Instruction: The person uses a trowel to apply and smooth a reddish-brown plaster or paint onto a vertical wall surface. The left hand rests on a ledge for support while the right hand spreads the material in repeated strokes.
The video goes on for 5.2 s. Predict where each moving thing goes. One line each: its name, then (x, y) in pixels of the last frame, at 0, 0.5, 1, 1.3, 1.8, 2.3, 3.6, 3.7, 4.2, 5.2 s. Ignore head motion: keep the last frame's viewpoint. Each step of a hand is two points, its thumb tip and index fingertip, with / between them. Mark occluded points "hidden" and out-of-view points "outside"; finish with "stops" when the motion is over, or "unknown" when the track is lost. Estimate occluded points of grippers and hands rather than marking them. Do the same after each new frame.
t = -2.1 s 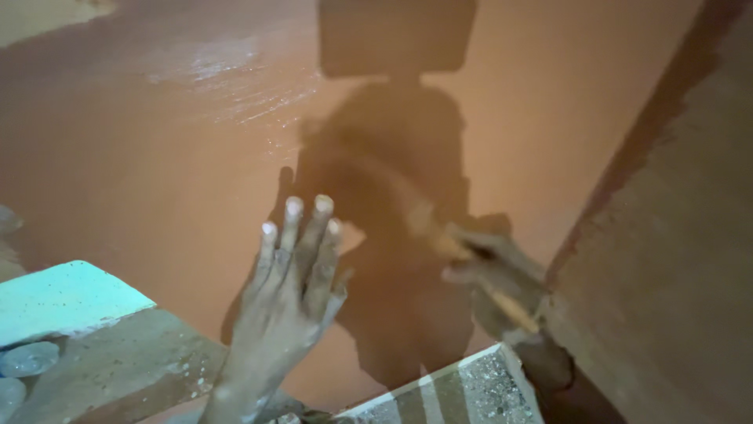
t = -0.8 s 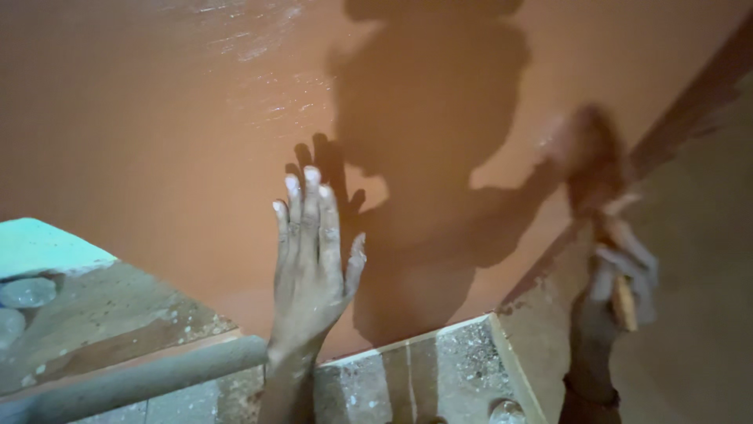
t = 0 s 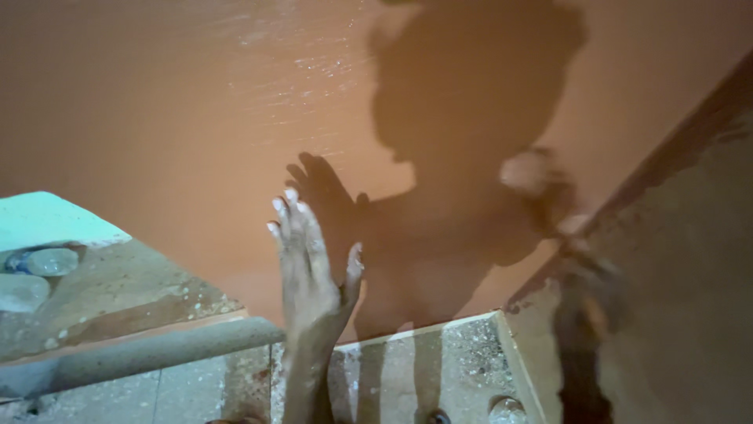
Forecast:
wide paintbrush with wooden handle: (567, 236) (402, 273) (524, 257) (415, 246) (419, 245) (276, 241) (399, 150) (422, 148) outside (243, 219)
left hand: (355, 246)/(300, 203) (288, 247)/(221, 201) (228, 255)/(143, 211) (226, 253)/(144, 209) (155, 273)/(53, 229) (168, 259)/(65, 223) (141, 266)/(24, 226) (134, 269)/(22, 230) (84, 312)/outside (75, 302)/outside
right hand: (560, 275)/(565, 264) (412, 305)/(411, 297) (516, 298)/(516, 290) (410, 299)/(406, 288) (426, 297)/(422, 291) (310, 316)/(307, 272) (402, 208)/(400, 200) (405, 222)/(405, 205) outside (263, 282)/(265, 259)

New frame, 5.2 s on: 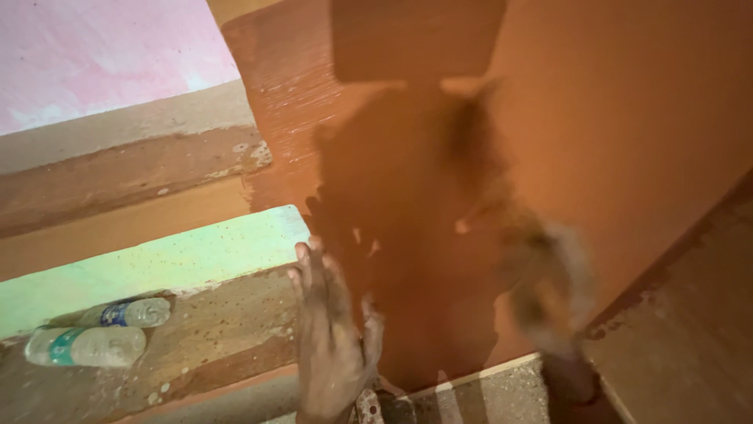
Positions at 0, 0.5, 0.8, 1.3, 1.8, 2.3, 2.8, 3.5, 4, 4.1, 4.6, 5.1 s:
wide paintbrush with wooden handle: (500, 212) (485, 255) (639, 240) (371, 354) (598, 276) (384, 371) (569, 292) (395, 380) (577, 312) (590, 309) (411, 363) (623, 281)
left hand: (368, 299)/(324, 263) (353, 319)/(305, 283) (345, 314)/(309, 280) (329, 342)/(276, 304) (322, 349)/(290, 306) (310, 337)/(302, 300) (361, 325)/(332, 286) (368, 307)/(340, 269) (373, 299)/(338, 261) (378, 298)/(343, 260) (383, 296)/(347, 258) (393, 301)/(355, 257)
right hand: (538, 267)/(530, 247) (513, 282)/(506, 271) (628, 294)/(633, 281) (383, 381)/(379, 376) (593, 320)/(593, 308) (405, 401)/(402, 371) (558, 328)/(565, 317) (404, 396)/(398, 373) (564, 343)/(554, 341) (577, 336)/(570, 333) (433, 404)/(429, 363) (609, 314)/(602, 315)

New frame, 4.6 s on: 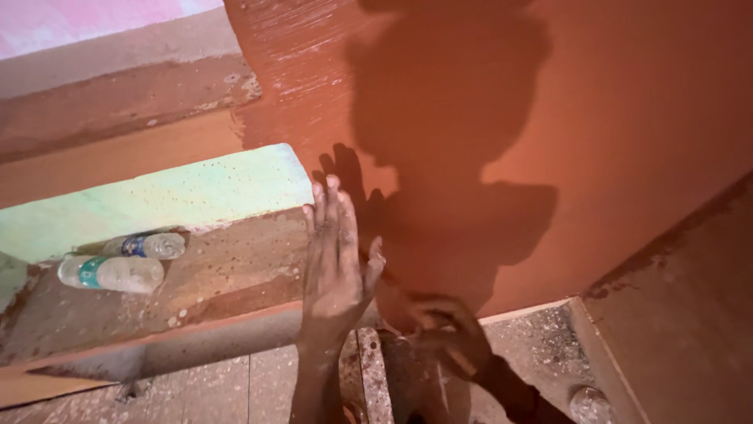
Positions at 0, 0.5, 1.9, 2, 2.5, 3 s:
wide paintbrush with wooden handle: (406, 304) (630, 236) (545, 211) (622, 191) (523, 211) outside
left hand: (378, 238)/(340, 197) (387, 243)/(347, 196) (405, 219)/(373, 174) (410, 217)/(378, 171) (438, 212)/(411, 161) (462, 197)/(442, 135)
right hand: (424, 341)/(423, 305) (610, 269)/(602, 269) (567, 273)/(554, 249) (629, 237)/(631, 230) (531, 249)/(538, 204) outside

